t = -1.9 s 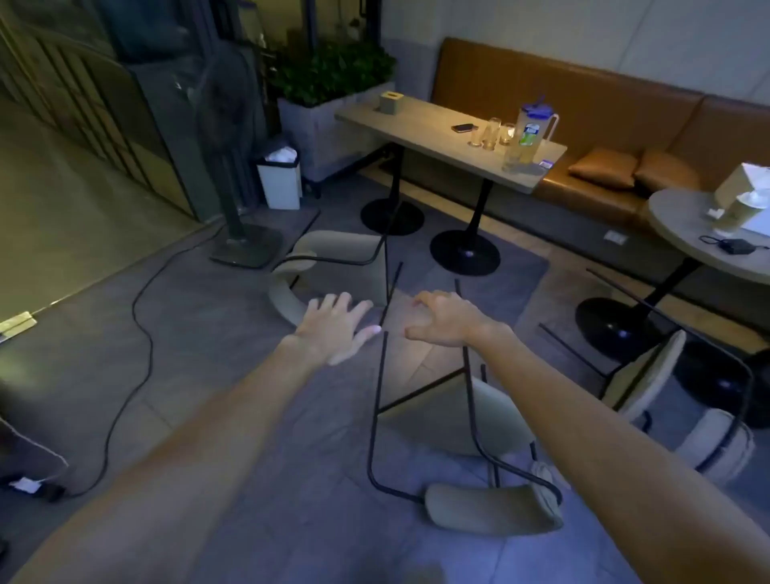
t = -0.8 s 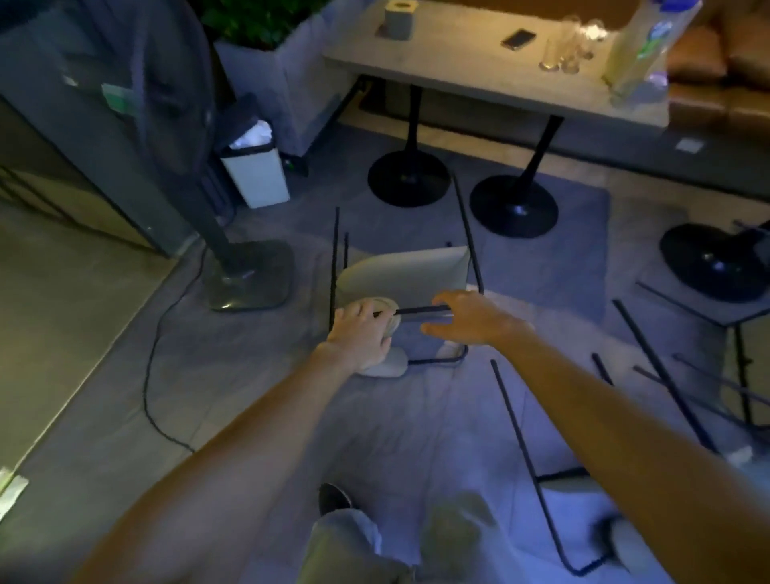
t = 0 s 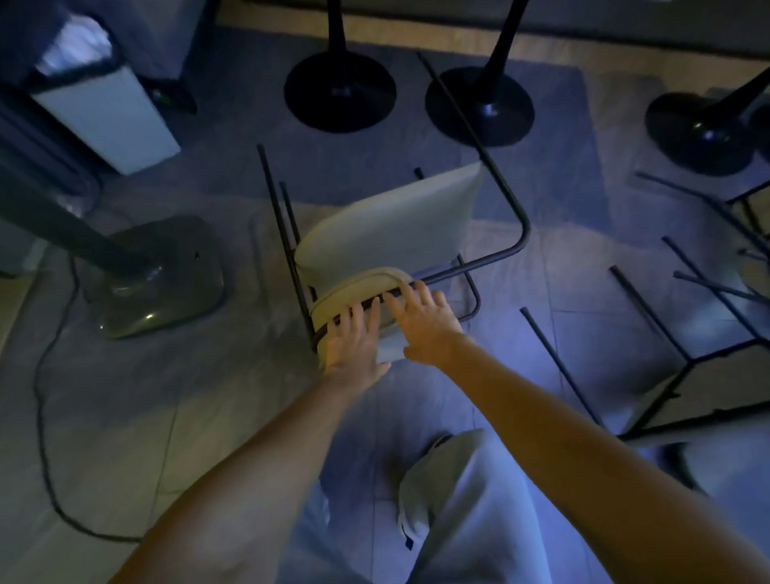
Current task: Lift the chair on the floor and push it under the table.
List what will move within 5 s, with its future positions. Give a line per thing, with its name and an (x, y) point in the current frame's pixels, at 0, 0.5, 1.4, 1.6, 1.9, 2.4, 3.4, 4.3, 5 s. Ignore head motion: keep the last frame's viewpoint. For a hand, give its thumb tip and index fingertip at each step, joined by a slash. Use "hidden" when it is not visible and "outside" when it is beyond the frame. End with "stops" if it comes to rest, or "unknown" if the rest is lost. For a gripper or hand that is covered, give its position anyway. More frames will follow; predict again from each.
beige padded chair with black metal frame: (385, 235) (386, 232) (384, 204) (386, 180) (391, 143) (396, 121) (372, 87) (378, 66) (376, 81)
left hand: (392, 362)/(371, 298) (371, 343)/(359, 297) (366, 306)/(342, 238) (366, 277)/(345, 189) (364, 189)/(348, 99) (290, 78)/(295, 2) outside outside (256, 49)/(230, 12)
right hand: (404, 347)/(390, 287) (381, 314)/(375, 290) (379, 266)/(353, 219) (387, 236)/(360, 171) (387, 169)/(366, 97) (327, 48)/(306, 6) outside outside outside

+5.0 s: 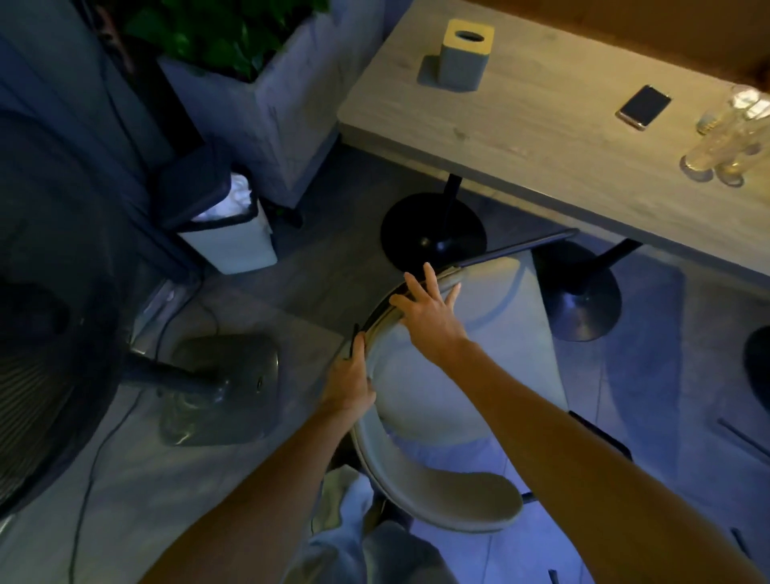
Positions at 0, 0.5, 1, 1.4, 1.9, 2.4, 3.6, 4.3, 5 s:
beige padded chair with black metal frame: (469, 343) (469, 344) (469, 340) (467, 341) (467, 356) (467, 399) (437, 413) (403, 353) (407, 280)
left hand: (368, 376)/(357, 332) (380, 371)/(357, 320) (379, 374)/(378, 347) (348, 390)/(366, 368) (355, 405)/(364, 401) (377, 494)/(390, 485) (374, 546)/(367, 514) (326, 443)/(328, 423) (337, 323)/(344, 304)
right hand: (414, 320)/(393, 294) (385, 357)/(379, 309) (360, 425)/(370, 383) (359, 432)/(379, 384) (371, 472)/(384, 416) (412, 550)/(405, 493) (411, 563)/(400, 532) (358, 460)/(352, 441) (376, 344)/(368, 327)

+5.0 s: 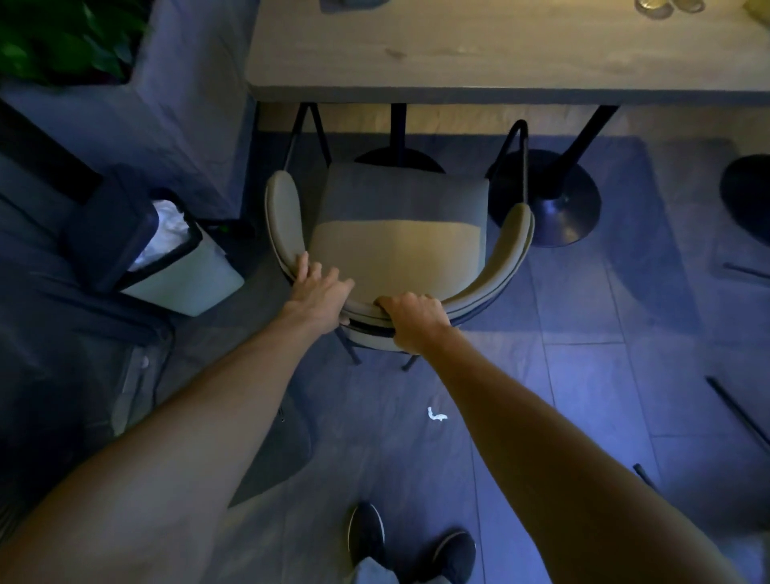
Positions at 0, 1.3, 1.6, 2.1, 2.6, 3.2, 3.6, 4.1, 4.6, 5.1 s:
beige padded chair with black metal frame: (399, 241) (587, 435) stops
left hand: (347, 316)/(345, 291) (662, 422)/(649, 372) outside unknown
right hand: (401, 321)/(383, 306) (699, 455)/(706, 382) outside unknown

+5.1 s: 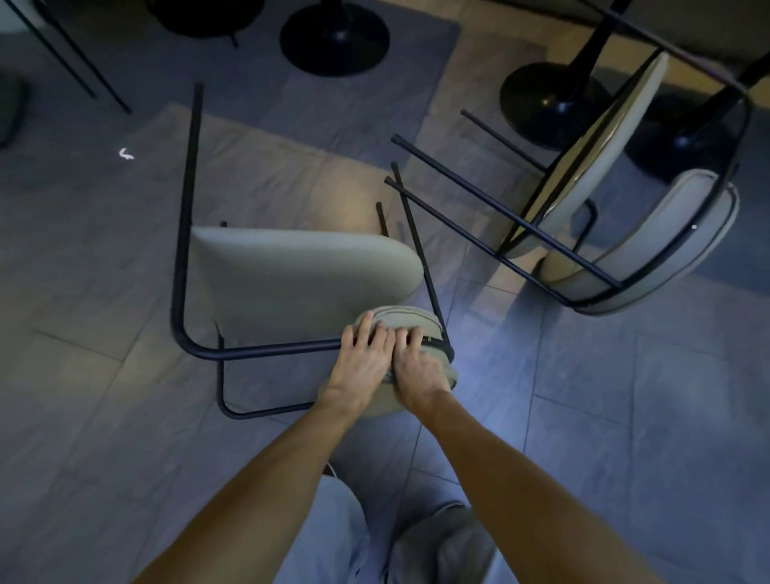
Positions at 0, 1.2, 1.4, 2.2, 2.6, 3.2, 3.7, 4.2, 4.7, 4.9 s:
beige padded chair with black metal frame: (301, 279) (299, 285) (316, 303) stops
beige padded chair with black metal frame: (586, 157) (586, 157) (586, 157) (586, 157) (577, 158) (565, 168) (568, 190) (574, 208) (582, 233) (579, 235)
left hand: (368, 365)/(378, 335) (396, 370)/(396, 321) (454, 319)/(454, 268) (699, 179)/(666, 150) (718, 210)/(659, 172) (703, 226)/(657, 183) (706, 243)/(664, 199) (708, 263)/(668, 218) (710, 295)/(668, 251) (706, 295)/(664, 252)
right hand: (402, 375)/(402, 334) (411, 377)/(411, 320) (469, 329)/(469, 272) (712, 182)/(686, 152) (708, 197)/(665, 165) (711, 211)/(666, 179) (711, 230)/(668, 195) (716, 254)/(672, 215) (725, 280)/(681, 242) (718, 281)/(678, 244)

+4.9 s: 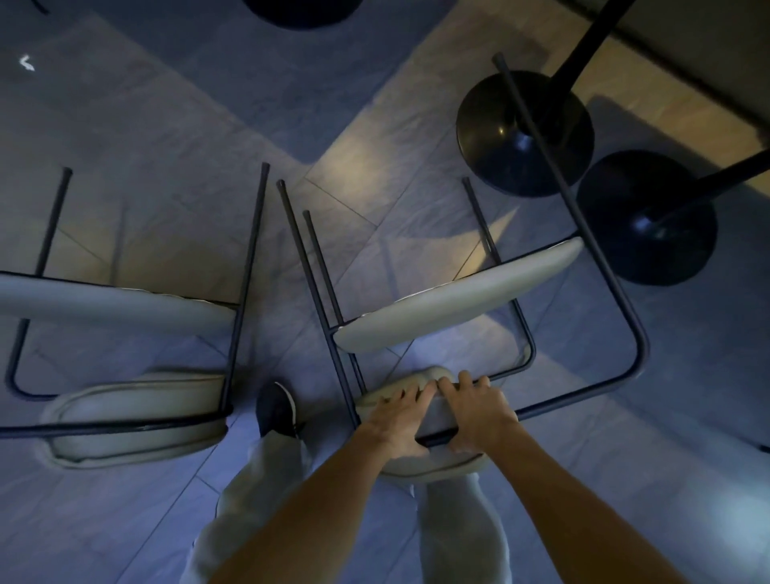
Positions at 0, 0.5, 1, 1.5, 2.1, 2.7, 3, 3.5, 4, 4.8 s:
beige padded chair with black metal frame: (114, 307) (114, 307) (114, 307) (114, 307) (114, 307) (76, 296) (81, 288) (64, 260) outside (27, 137)
beige padded chair with black metal frame: (460, 299) (461, 298) (483, 298) stops
left hand: (431, 452)/(432, 381) (414, 437)/(418, 381) (236, 385)/(243, 343) outside outside outside outside outside outside outside
right hand: (449, 442)/(447, 379) (429, 437)/(438, 376) (248, 391)/(267, 325) (6, 521)/(39, 408) outside/(12, 435) outside/(10, 412) (9, 467)/(6, 401) outside outside outside

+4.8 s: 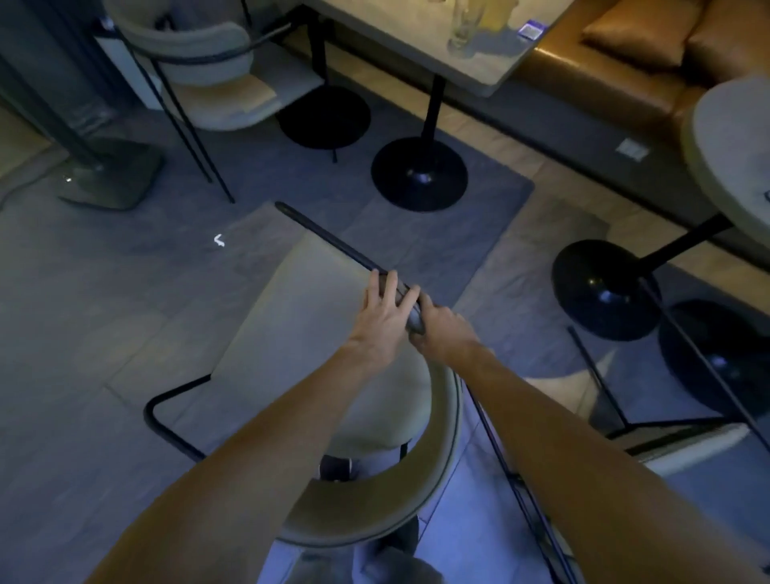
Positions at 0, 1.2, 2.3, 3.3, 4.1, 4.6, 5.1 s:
beige padded chair with black metal frame: (319, 343) (356, 300) (350, 298) (304, 302) (290, 207) (306, 161) (305, 137)
left hand: (392, 335)/(412, 284) (490, 293)/(461, 259) (450, 362)/(435, 340) (262, 449)/(284, 412) (191, 277)/(209, 265) (220, 178)/(242, 172) (204, 138)/(234, 132)
right hand: (411, 332)/(420, 290) (455, 225)/(459, 212) (477, 308)/(458, 306) (353, 390)/(351, 382) (265, 263)/(267, 262) (283, 195)/(284, 194) (266, 162)/(266, 164)

